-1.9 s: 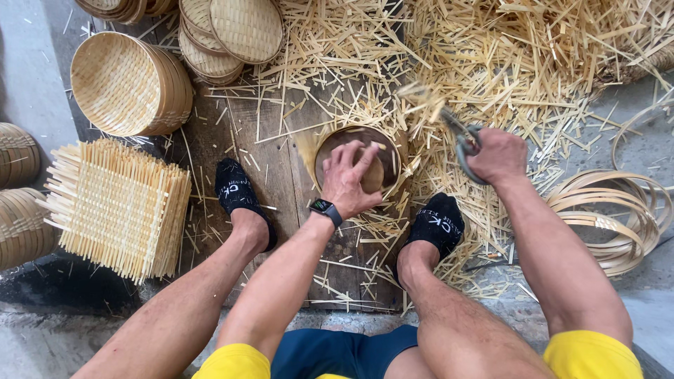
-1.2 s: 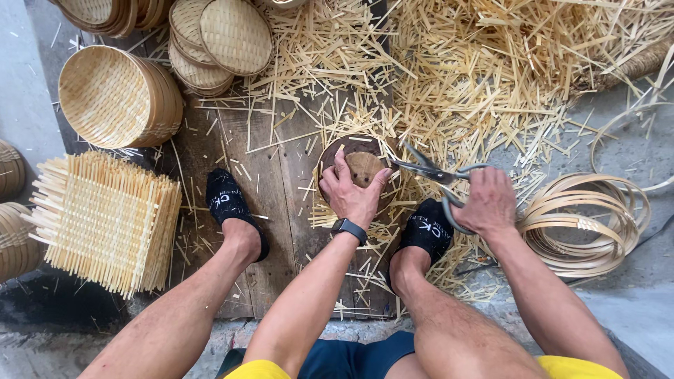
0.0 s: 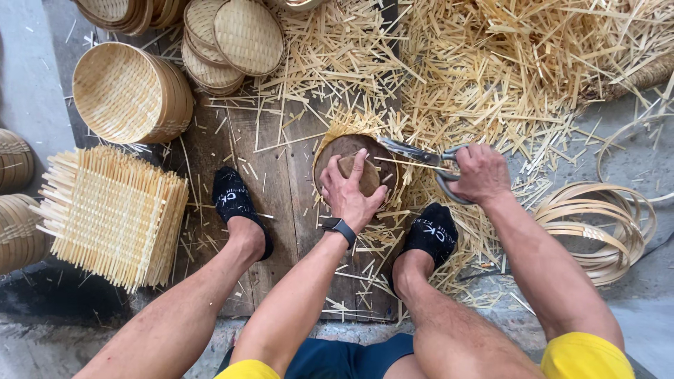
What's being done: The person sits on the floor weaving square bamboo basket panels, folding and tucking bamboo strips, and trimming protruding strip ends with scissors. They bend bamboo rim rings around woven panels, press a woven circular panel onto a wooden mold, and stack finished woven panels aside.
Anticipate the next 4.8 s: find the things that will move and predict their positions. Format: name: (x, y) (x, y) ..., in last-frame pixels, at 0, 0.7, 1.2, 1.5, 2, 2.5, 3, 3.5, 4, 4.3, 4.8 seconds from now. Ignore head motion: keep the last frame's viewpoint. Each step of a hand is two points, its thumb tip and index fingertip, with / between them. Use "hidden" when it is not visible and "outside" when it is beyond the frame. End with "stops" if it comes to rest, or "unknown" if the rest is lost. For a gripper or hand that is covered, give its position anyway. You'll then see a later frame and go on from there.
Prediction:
large metal scissors: (432, 160) (412, 154) (415, 146) (414, 145) (414, 151) (413, 155) (476, 131) stops
round wooden mold: (355, 173) (357, 168) (359, 168) (364, 168) (364, 179) (361, 185) (369, 182) (372, 189) (369, 187) (369, 185) (367, 179)
round woven bamboo tray: (354, 173) (357, 168) (359, 168) (364, 168) (363, 179) (361, 185) (368, 181) (372, 187) (370, 186) (370, 183) (368, 179)
left hand: (384, 191)/(363, 149) (377, 194)/(374, 151) (367, 203)/(383, 160) (380, 196)/(383, 153) (363, 210)/(387, 179) (358, 212)/(384, 192) (373, 156)/(351, 130) (373, 143)/(364, 140) (337, 171)/(329, 169) (337, 172)/(326, 171) (350, 204)/(352, 201)
right hand: (444, 168)/(466, 159) (425, 167)/(441, 155) (435, 152)/(451, 146) (429, 160)/(448, 146) (431, 168)/(449, 150) (433, 164)/(450, 153) (463, 167)/(482, 149) (402, 171)/(406, 170) (406, 190)/(406, 191) (405, 186)/(407, 190) (396, 201)/(397, 202)

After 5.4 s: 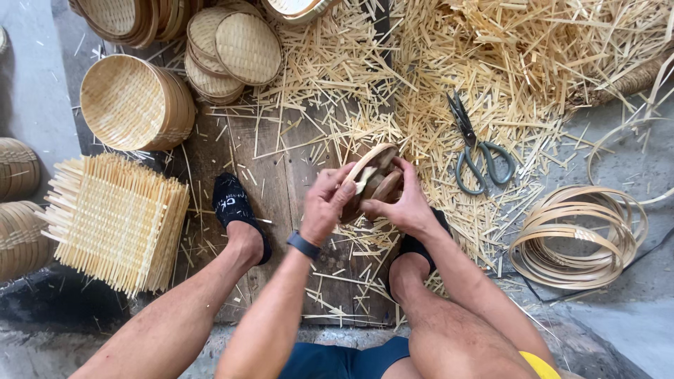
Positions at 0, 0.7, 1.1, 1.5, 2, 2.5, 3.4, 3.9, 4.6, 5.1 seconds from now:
round wooden mold: (379, 184) (446, 168) (434, 181) (422, 183) (404, 176) (355, 163) (343, 164) (344, 170) (344, 170) hidden
round woven bamboo tray: (364, 168) (334, 175) (324, 171) (247, 99) (121, 85) (124, 85) (121, 98) stops
woven bamboo panel: hidden hidden hidden hidden hidden hidden (111, 199) (122, 154) (230, 125) (357, 169)
square woven bamboo panel: hidden hidden hidden hidden hidden hidden (109, 212) (118, 220) (153, 244) (241, 246)
left hand: (351, 184)/(349, 165) (282, 135)/(305, 158) (375, 185)/(360, 162) (257, 149)/(265, 135) (164, 119)/(165, 111) (168, 123)/(167, 111) (129, 209)/(120, 195) (109, 152)/(107, 160) (250, 179)/(239, 193) (211, 209)/(195, 196)
right hand: (369, 206)/(393, 162) (480, 178)/(461, 158) (465, 193)/(449, 177) (459, 189)/(441, 171) (453, 182)/(441, 157) (405, 163)/(395, 152) (398, 170)/(392, 172) (433, 166)/(432, 163) (437, 167)/(414, 168) (393, 176)/(396, 167)

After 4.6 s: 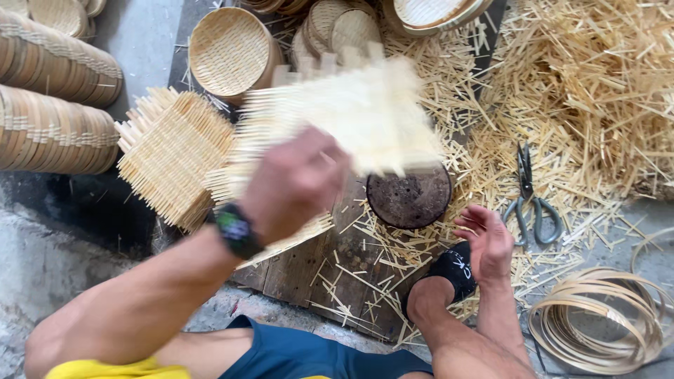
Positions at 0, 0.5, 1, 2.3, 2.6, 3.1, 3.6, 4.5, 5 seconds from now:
woven bamboo panel: (353, 116) (413, 192) (409, 191) (405, 195) (398, 195) (403, 199) (414, 198) stops
square woven bamboo panel: (269, 195) (275, 226) (126, 169) (165, 199) stops
bamboo rim ring: hidden hidden hidden hidden hidden (601, 354) (569, 345) (452, 225) (435, 204)
left hand: (340, 168)/(325, 177) (262, 183)/(250, 165) (287, 231)/(285, 211) (386, 239)/(414, 211) (377, 242)/(404, 215) (388, 246)/(407, 207) (528, 220)/(513, 205) (421, 141)/(417, 160) (390, 123)/(404, 148)
right hand: (495, 216)/(470, 210) (443, 211)/(447, 203) (440, 203)/(450, 198) (437, 207)/(451, 203) (459, 229)/(484, 225) (618, 357)/(636, 355) (588, 290)/(597, 285) (554, 188)/(525, 214) (537, 179)/(510, 209)

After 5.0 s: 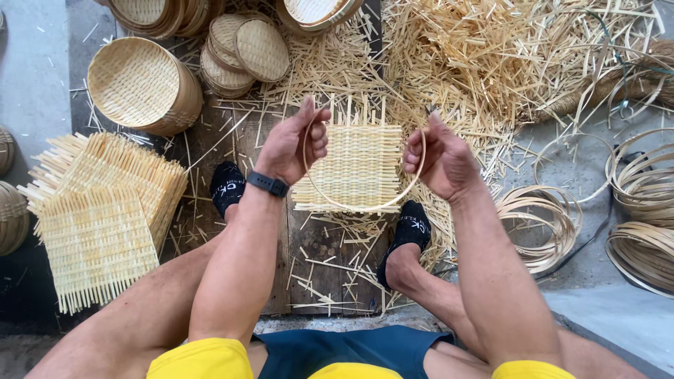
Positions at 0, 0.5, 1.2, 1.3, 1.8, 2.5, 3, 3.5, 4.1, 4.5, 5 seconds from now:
large metal scissors: (431, 112) (431, 112) (431, 112) (431, 112) (431, 112) (431, 112) (431, 112) (431, 112) (431, 112) (431, 112) (460, 139)
round wooden mold: hidden hidden hidden hidden hidden hidden hidden hidden hidden (365, 158) (350, 173)
woven bamboo panel: (350, 165) (350, 165) (350, 165) (350, 165) (350, 165) (350, 165) (354, 158) (348, 166) (351, 171) (365, 160) (356, 169)
bamboo rim ring: (364, 160) (357, 158) (346, 172) (345, 172) (347, 170) (349, 173) (357, 172) (349, 179) (351, 179) (360, 162) (349, 175)
left hand: (306, 102)/(324, 121) (304, 113)/(317, 125) (310, 166)/(305, 161) (309, 166)/(304, 160) (310, 164)/(304, 159) (313, 167)/(308, 163) (353, 139)/(355, 133) (352, 141)/(348, 140) (363, 156)/(352, 131) (343, 176)/(364, 173) (370, 187)/(344, 152)
right hand: (432, 115)/(421, 145) (413, 135)/(405, 144) (385, 169)/(386, 164) (385, 168)/(386, 164) (384, 168)/(388, 162) (384, 171)/(389, 166) (333, 209)/(331, 163) (355, 141)/(354, 132) (415, 110)/(400, 121) (493, 176)/(495, 177) (439, 190)/(450, 174)

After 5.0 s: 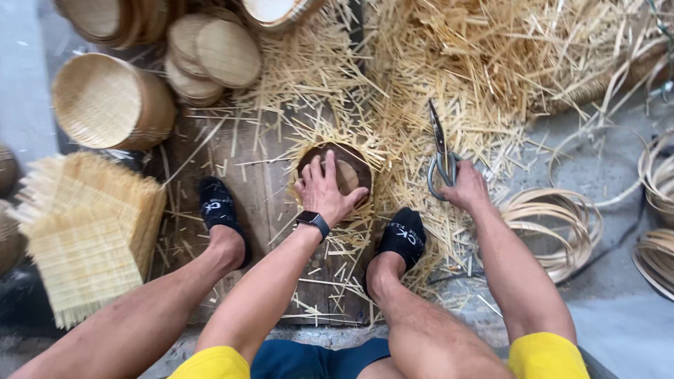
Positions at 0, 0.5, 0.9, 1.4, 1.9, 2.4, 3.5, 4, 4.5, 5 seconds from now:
large metal scissors: (441, 154) (442, 208) (453, 134) (392, 211) (398, 181) (394, 163) (398, 161) (389, 161) stops
left hand: (359, 191)/(329, 154) (355, 212)/(347, 165) (359, 196)/(339, 151) (360, 192)/(344, 146) (366, 189)/(331, 145) (360, 202)/(348, 150) (347, 207)/(347, 155) (329, 208)/(361, 172) (353, 199)/(344, 155) (335, 210)/(355, 170)
right hand: (441, 188)/(454, 170) (447, 219)/(447, 211) (441, 149)/(454, 163) (375, 201)/(381, 212) (400, 200)/(428, 189) (404, 175)/(426, 170) (415, 170)/(429, 169) (403, 174)/(422, 163) (407, 173)/(421, 163) (409, 167)/(416, 165)

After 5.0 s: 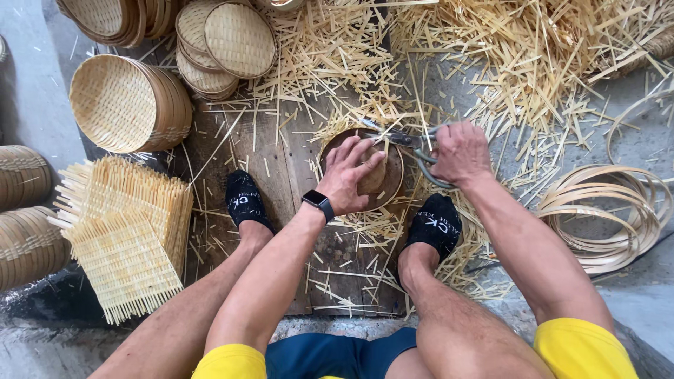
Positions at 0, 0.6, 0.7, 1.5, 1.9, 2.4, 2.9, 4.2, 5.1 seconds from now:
large metal scissors: (415, 143) (428, 146) (434, 147) (421, 145) (471, 124) stops
round wooden mold: (361, 168) (360, 167) (361, 166) (362, 168) (364, 172) (376, 180) (373, 176) (396, 169) (420, 174)
woven bamboo panel: (361, 169) (360, 168) (361, 167) (361, 169) (364, 171) (376, 178) (372, 174) (391, 146) (329, 113)
bamboo rim ring: (361, 169) (360, 168) (361, 167) (361, 169) (364, 171) (376, 178) (372, 174) (391, 146) (329, 113)
left hand: (363, 199)/(383, 155) (381, 196)/(374, 142) (390, 190)/(367, 137) (367, 205)/(391, 155) (350, 133)/(337, 123) (379, 134)/(369, 133) (340, 167)/(331, 164) (373, 165)/(369, 142) (319, 161)/(336, 151)
right hand: (442, 147)/(450, 144) (451, 145)/(463, 149) (448, 153)/(468, 149) (443, 151)/(457, 148) (470, 156)/(498, 133) (408, 168)/(413, 170) (407, 186)/(408, 189) (380, 180)/(395, 158) (450, 196)/(434, 164)

